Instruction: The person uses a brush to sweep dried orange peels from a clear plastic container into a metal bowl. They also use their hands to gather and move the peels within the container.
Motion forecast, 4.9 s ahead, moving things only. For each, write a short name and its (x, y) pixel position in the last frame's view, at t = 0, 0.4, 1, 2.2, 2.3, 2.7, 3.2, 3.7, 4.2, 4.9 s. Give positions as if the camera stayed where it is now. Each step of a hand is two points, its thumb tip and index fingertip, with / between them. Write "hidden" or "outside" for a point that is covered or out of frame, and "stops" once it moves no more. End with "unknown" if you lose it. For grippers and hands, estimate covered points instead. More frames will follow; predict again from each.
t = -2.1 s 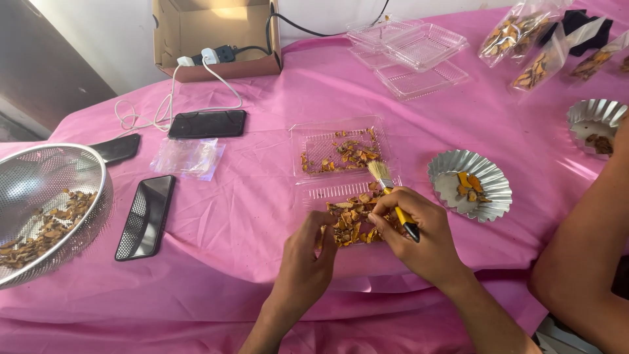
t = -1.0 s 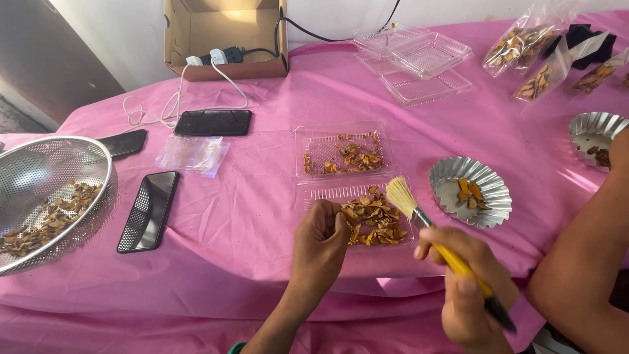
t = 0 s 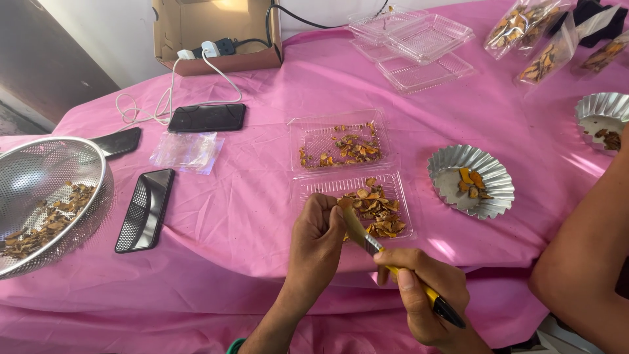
yellow-handled paintbrush: (395, 265) (411, 264) (402, 258) (387, 211) (387, 210) (414, 255) (419, 215) (507, 171) (413, 192) (338, 200)
dried orange peel piece: (343, 204) (347, 203) (352, 202) (365, 219) (367, 220) (353, 210) (353, 212) (470, 167) hidden hidden
left hand: (338, 207)/(344, 214) (343, 207)/(343, 217) (348, 206)/(352, 215) (358, 223)/(353, 235) (359, 226)/(353, 237) (351, 217)/(346, 230) (346, 219)/(348, 227) (321, 216)/(324, 210) (305, 214)/(296, 198) (299, 221)/(301, 205)
right hand: (405, 269)/(379, 257) (417, 263)/(392, 259) (407, 268)/(382, 255) (374, 221)/(368, 227) (375, 217)/(365, 221) (417, 261)/(397, 243) (412, 224)/(392, 207) (472, 177)/(473, 171) (409, 217)/(374, 193) (331, 236)/(318, 234)

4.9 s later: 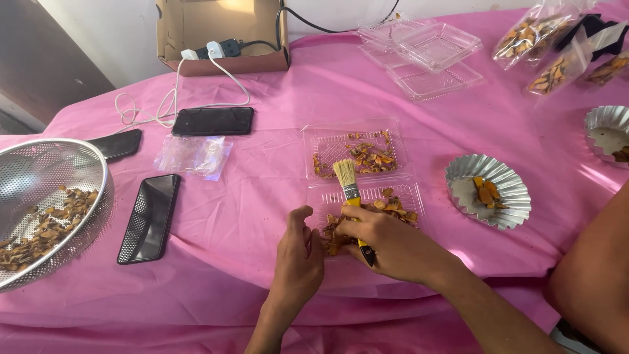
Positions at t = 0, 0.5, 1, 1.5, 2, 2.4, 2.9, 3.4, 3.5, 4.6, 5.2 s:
yellow-handled paintbrush: (357, 211) (399, 195) (419, 208) (477, 232) (437, 276) (469, 255) (409, 223) (421, 199) (440, 215) (470, 280) (436, 229)
dried orange peel piece: hidden hidden (375, 225) (363, 219) (358, 221) (362, 219) (371, 235) (367, 294) hidden hidden (403, 238)
left hand: (313, 232)/(315, 215) (349, 234)/(352, 232) (376, 232)/(374, 241) (361, 228)/(358, 239) (368, 223)/(363, 239) (365, 227)/(360, 241) (371, 236)/(370, 247) (358, 217)/(361, 220) (360, 280)/(365, 287) (367, 327)/(352, 320) (405, 243)/(396, 241)
right hand: (349, 249)/(336, 247) (368, 227)/(368, 224) (389, 228)/(391, 224) (524, 251)/(459, 211) (459, 309)/(421, 264) (500, 277)/(469, 275) (395, 246)/(389, 232) (406, 217)/(399, 209) (428, 233)/(420, 226) (468, 297)/(452, 293) (411, 243)/(411, 241)

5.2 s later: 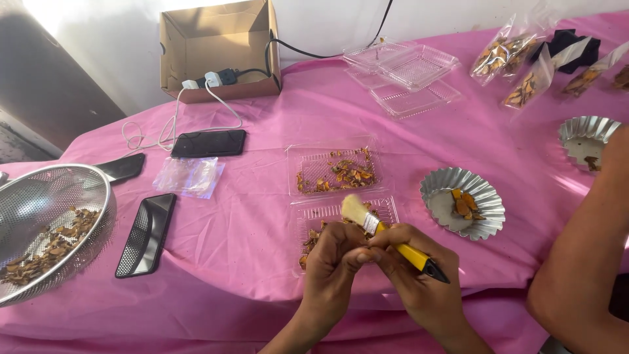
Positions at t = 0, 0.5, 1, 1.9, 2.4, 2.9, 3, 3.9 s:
yellow-handled paintbrush: (394, 238) (392, 227) (417, 269) (387, 229) (391, 232) (401, 288) (411, 290) (487, 197)
dried orange peel piece: (368, 247) (362, 228) (354, 228) (357, 238) (364, 241) (354, 228) (357, 228) (461, 194)
left hand: (364, 251)/(360, 250) (359, 233)/(359, 242) (355, 229)/(352, 240) (355, 241)/(351, 252) (362, 253)/(364, 253) (353, 236)/(353, 245) (353, 233)/(353, 239) (328, 255)/(330, 253)
right hand: (371, 251)/(372, 249) (372, 246)/(370, 239) (432, 293)/(403, 260) (374, 247)/(367, 238) (371, 246)/(366, 239) (410, 300)/(389, 282) (429, 302)/(404, 287) (463, 196)/(466, 191)

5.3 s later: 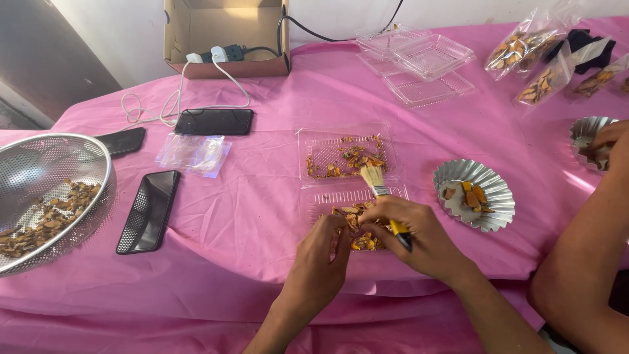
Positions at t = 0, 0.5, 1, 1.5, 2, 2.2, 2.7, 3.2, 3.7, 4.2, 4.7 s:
yellow-handled paintbrush: (387, 206) (413, 212) (458, 227) (431, 265) (414, 223) (412, 225) (409, 234) (421, 240) (440, 276) (415, 247) (513, 178)
dried orange peel piece: hidden (377, 227) (365, 218) (363, 218) (374, 227) (375, 228) (383, 231) (373, 226) (363, 222) (381, 246) (479, 182)
left hand: (347, 233)/(348, 234) (372, 232)/(374, 238) (365, 222)/(356, 234) (367, 221)/(366, 230) (375, 230)/(371, 245) (372, 230)/(367, 249) (378, 237)/(377, 246) (372, 234)/(364, 245) (362, 227)/(359, 240) (376, 254)/(373, 263) (304, 226)/(304, 217)
right hand: (365, 228)/(358, 223) (386, 229)/(382, 223) (470, 237)/(430, 210) (445, 281)/(412, 247) (387, 238)/(388, 217) (386, 240)/(387, 224) (390, 239)/(385, 238) (409, 239)/(401, 219) (440, 287)/(427, 252) (390, 252)/(388, 242) (483, 180)/(489, 181)

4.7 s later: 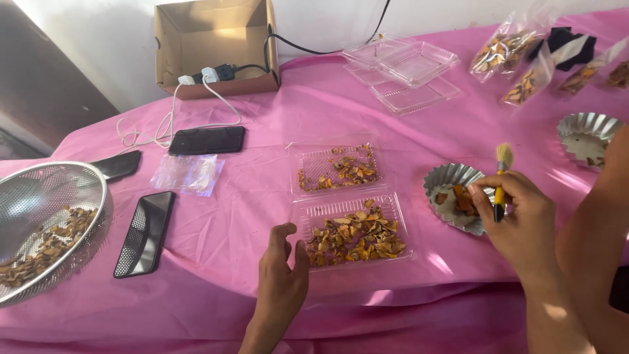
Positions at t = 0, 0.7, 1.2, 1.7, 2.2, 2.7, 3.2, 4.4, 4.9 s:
yellow-handled paintbrush: (501, 184) (368, 214) (386, 215) (394, 219) (423, 256) (396, 276) (386, 228) (432, 279) (393, 236)
dried orange peel piece: hidden hidden hidden (359, 235) (348, 229) (343, 228) (356, 241) (351, 234) (364, 252)
left hand: (299, 243)/(299, 233) (304, 248)/(304, 233) (341, 239)/(342, 239) (357, 246)/(351, 254) (344, 236)/(339, 245) (347, 232)/(347, 246) (355, 244)/(354, 256) (349, 243)/(344, 254) (362, 259)/(363, 266)
right hand: (472, 188)/(478, 188) (351, 246)/(339, 228) (357, 234)/(350, 228) (363, 246)/(362, 238) (454, 288)/(415, 237) (400, 291)/(381, 259) (369, 251)/(359, 230) (448, 297)/(419, 263) (371, 258)/(365, 241)

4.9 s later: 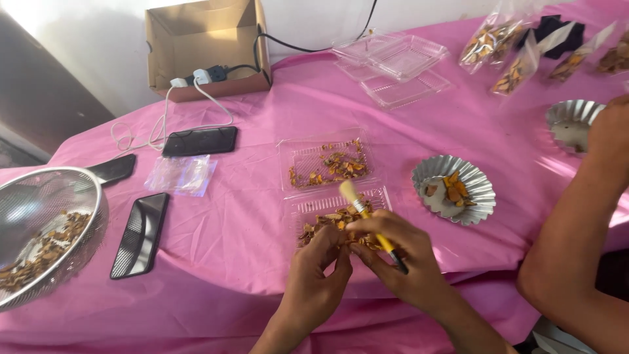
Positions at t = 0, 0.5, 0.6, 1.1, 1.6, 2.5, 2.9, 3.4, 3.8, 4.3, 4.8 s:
yellow-handled paintbrush: (374, 225) (474, 175) (469, 176) (382, 213) (382, 208) (368, 212) (369, 205) (379, 204) (408, 201) (430, 254) (398, 218)
dried orange peel piece: (347, 242) (443, 180) hidden hidden hidden hidden hidden hidden hidden hidden hidden
dried orange peel piece: hidden hidden hidden hidden hidden hidden (343, 223) (353, 226) (349, 224) (350, 223) (358, 231)
left hand: (347, 249)/(348, 256) (285, 255)/(286, 254) (290, 254)/(288, 254) (297, 251)/(295, 253) (292, 254)/(291, 256) (291, 252)/(290, 256) (343, 232)/(342, 234) (351, 234)/(354, 243) (347, 228)/(333, 246) (347, 226)/(331, 247) (356, 231)/(335, 255)
right hand: (353, 248)/(347, 231) (444, 185)/(448, 181) (451, 177)/(451, 179) (371, 250)/(363, 246) (376, 247)/(362, 237) (365, 251)/(356, 248) (348, 229)/(345, 223) (356, 225)/(352, 223) (398, 216)/(375, 191) (463, 279)/(419, 248) (403, 243)/(380, 224)

